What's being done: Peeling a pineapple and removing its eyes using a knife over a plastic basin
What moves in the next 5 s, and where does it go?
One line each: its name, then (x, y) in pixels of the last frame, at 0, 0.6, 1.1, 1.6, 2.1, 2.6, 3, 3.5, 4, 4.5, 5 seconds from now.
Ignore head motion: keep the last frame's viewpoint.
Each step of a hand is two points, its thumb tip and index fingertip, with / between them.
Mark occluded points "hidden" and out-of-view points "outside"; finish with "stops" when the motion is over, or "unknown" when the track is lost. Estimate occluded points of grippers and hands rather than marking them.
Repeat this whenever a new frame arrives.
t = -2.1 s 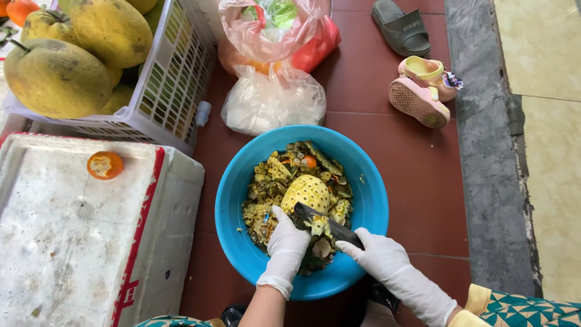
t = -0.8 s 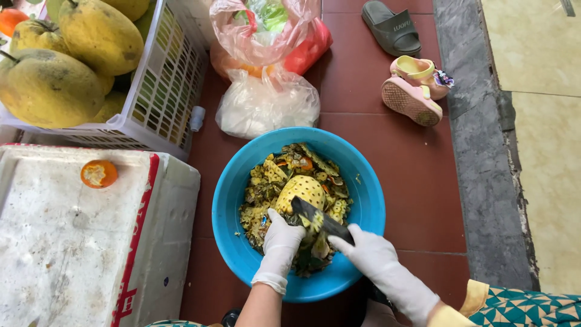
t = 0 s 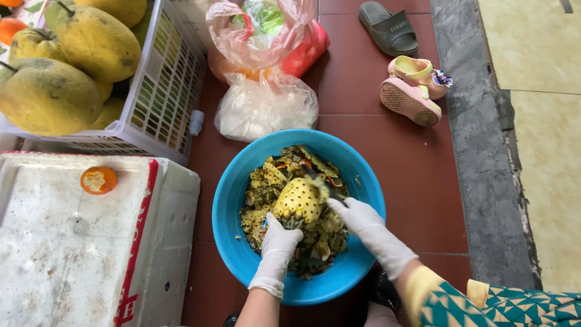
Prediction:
peeled yellow pineapple: (299, 203) (300, 206) (300, 209) (298, 209) (296, 210) (301, 201) (300, 201) (301, 203) (278, 194) (305, 234) (306, 238)
dark-bladed knife: (325, 187) (348, 197) (346, 192) (324, 196) (323, 194) (320, 223) (334, 226) (345, 190) (365, 262) (335, 231) (355, 208)
left hand: (299, 236)/(265, 213) (300, 232)/(286, 224) (301, 241)/(288, 229) (297, 244)/(286, 229) (295, 241)/(285, 231) (302, 225)/(301, 230) (303, 227)/(299, 227) (306, 227)/(300, 228) (290, 235)/(242, 209) (297, 292)/(243, 258) outside/(306, 276)
right hand: (326, 201)/(342, 214) (350, 205)/(350, 230) (345, 201)/(351, 226) (325, 201)/(335, 224) (324, 199)/(337, 214) (329, 241)/(353, 236) (340, 239)/(357, 241) (348, 205)/(349, 225) (375, 258)/(354, 307) (349, 203)/(315, 225) (365, 192)/(357, 242)

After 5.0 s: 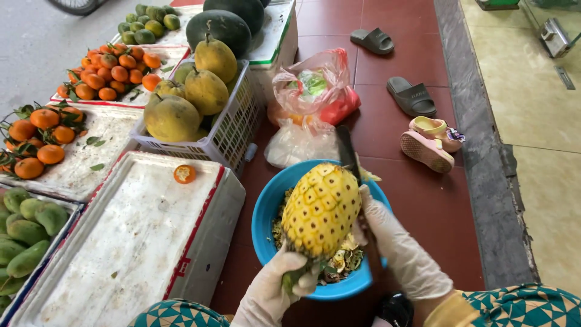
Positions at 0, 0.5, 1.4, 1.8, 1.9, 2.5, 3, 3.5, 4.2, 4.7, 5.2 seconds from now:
peeled yellow pineapple: (320, 211) (291, 173) (290, 193) (295, 207) (293, 206) (298, 206) (304, 209) (302, 208) stops
dark-bladed knife: (359, 200) (324, 210) (305, 190) (316, 190) (320, 216) (323, 191) (330, 182) (319, 203) (311, 203) (330, 216) (315, 203)
left hand: (306, 253)/(317, 238) (296, 214)/(296, 207) (298, 227)/(292, 219) (299, 239)/(296, 237) (297, 238)/(295, 240) (299, 238)/(300, 242) (302, 242)/(301, 245) (307, 240)/(284, 227) (305, 238)/(287, 227) (301, 241)/(290, 231) (302, 243)/(287, 231)
right hand: (366, 187)/(359, 227) (337, 231)/(351, 208) (312, 206)/(334, 212) (322, 203)/(328, 222) (327, 228)/(337, 236) (329, 206)/(332, 223) (336, 197)/(338, 214) (323, 215)/(345, 224) (315, 216)/(338, 220) (337, 228)/(347, 237) (321, 216)/(341, 222)

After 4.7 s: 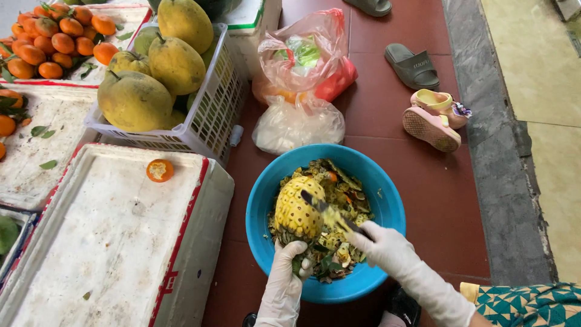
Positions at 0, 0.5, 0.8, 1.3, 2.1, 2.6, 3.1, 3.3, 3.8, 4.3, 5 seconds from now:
peeled yellow pineapple: (300, 208) (299, 210) (300, 213) (307, 219) (310, 222) (297, 210) (299, 209) (301, 210) (303, 214) (310, 219) (306, 215)
dark-bladed knife: (336, 216) (316, 201) (316, 198) (326, 193) (343, 200) (327, 241) (330, 227) (324, 213) (322, 205) (328, 189) (325, 219)
left hand: (304, 246)/(289, 232) (305, 248)/(285, 232) (304, 249)/(288, 230) (305, 258)/(292, 232) (303, 260)/(299, 241) (304, 249)/(271, 227) (307, 245)/(272, 223) (308, 246)/(275, 221) (308, 249)/(276, 225) (315, 255)/(283, 222) (309, 249)/(286, 228)
right hand: (346, 232)/(355, 239) (325, 216)/(346, 219) (326, 213)/(344, 220) (331, 193)/(337, 218) (348, 209)/(354, 227) (334, 258)/(355, 250) (339, 238)/(355, 241) (330, 229)/(352, 233) (331, 216)/(346, 223) (330, 191)/(337, 212) (333, 236)/(353, 239)

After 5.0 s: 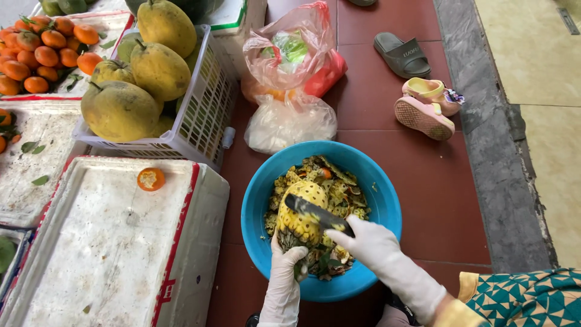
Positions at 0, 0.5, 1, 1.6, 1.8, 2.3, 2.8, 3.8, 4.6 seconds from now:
dark-bladed knife: (320, 216) (321, 195) (334, 237) (334, 205) (334, 236) (329, 225) (324, 208) (346, 225) (333, 221)
left hand: (306, 247)/(283, 227) (306, 249)/(281, 226) (307, 249)/(274, 219) (312, 253)/(275, 221) (306, 248)/(271, 220) (308, 249)/(272, 220) (308, 252)/(270, 220) (307, 251)/(276, 224) (308, 249)/(275, 220)
right hand: (329, 233)/(350, 235) (327, 207)/(344, 219) (345, 249)/(361, 249) (337, 210)/(346, 230) (344, 252)/(362, 247) (338, 239)/(358, 238) (329, 219)/(351, 230) (347, 225)/(354, 251) (342, 234)/(361, 239)

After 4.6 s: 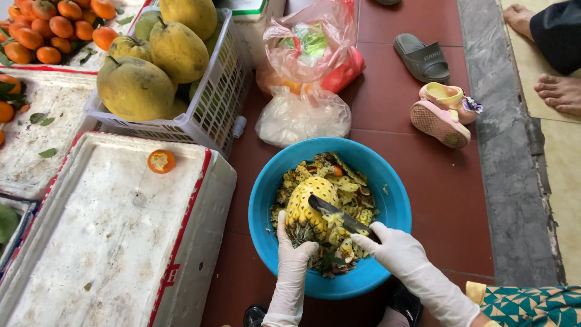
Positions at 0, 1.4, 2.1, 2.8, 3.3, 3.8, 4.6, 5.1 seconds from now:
peeled yellow pineapple: (310, 207) (314, 208) (334, 223) (303, 203) (297, 206) (307, 218) (299, 216) (307, 219)
dark-bladed knife: (342, 218) (332, 213) (349, 218) (340, 243) (308, 203) (336, 192) (315, 189) (327, 193)
left hand: (315, 244)/(282, 212) (315, 252)/(284, 208) (343, 268)/(291, 216) (316, 251)/(307, 237) (316, 249)/(296, 235) (317, 262)/(300, 240) (307, 256)/(290, 235) (313, 259)/(298, 236)
right hand: (352, 232)/(369, 239) (340, 230)/(364, 230) (354, 188)/(348, 220) (363, 260)/(368, 231) (321, 224)/(347, 221) (349, 202)/(343, 215) (329, 203)/(340, 204) (346, 202)/(345, 218)

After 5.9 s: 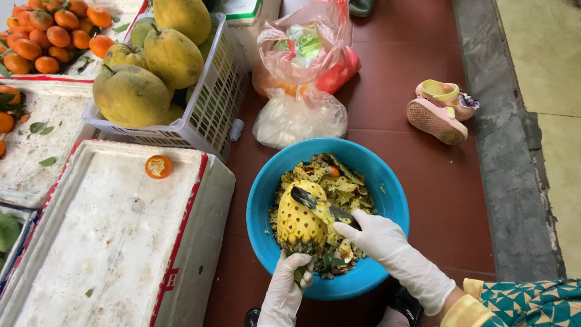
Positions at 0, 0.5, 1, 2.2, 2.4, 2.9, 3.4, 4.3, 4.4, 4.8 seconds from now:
peeled yellow pineapple: (302, 217) (307, 218) (318, 224) (307, 218) (302, 213) (302, 214) (319, 215) (323, 221) (327, 223) (314, 217)
dark-bladed knife: (327, 209) (344, 208) (348, 184) (327, 203) (335, 239) (333, 204) (340, 188) (334, 188) (346, 184) (359, 221)
left hand: (309, 257)/(299, 246) (307, 259)/(310, 243) (315, 266)/(313, 253) (318, 256)/(298, 236) (314, 254)/(293, 233) (314, 254)/(293, 234) (322, 257)/(303, 230) (325, 261)/(301, 228) (327, 267)/(306, 229) (318, 258)/(301, 236)
right hand: (335, 224)/(355, 225) (361, 220)/(366, 229) (355, 183)/(354, 213) (338, 224)/(352, 225) (344, 254)/(366, 250) (344, 219)/(354, 229) (344, 191)/(349, 214) (343, 195)/(354, 206) (347, 183)/(357, 211) (360, 220)/(358, 245)

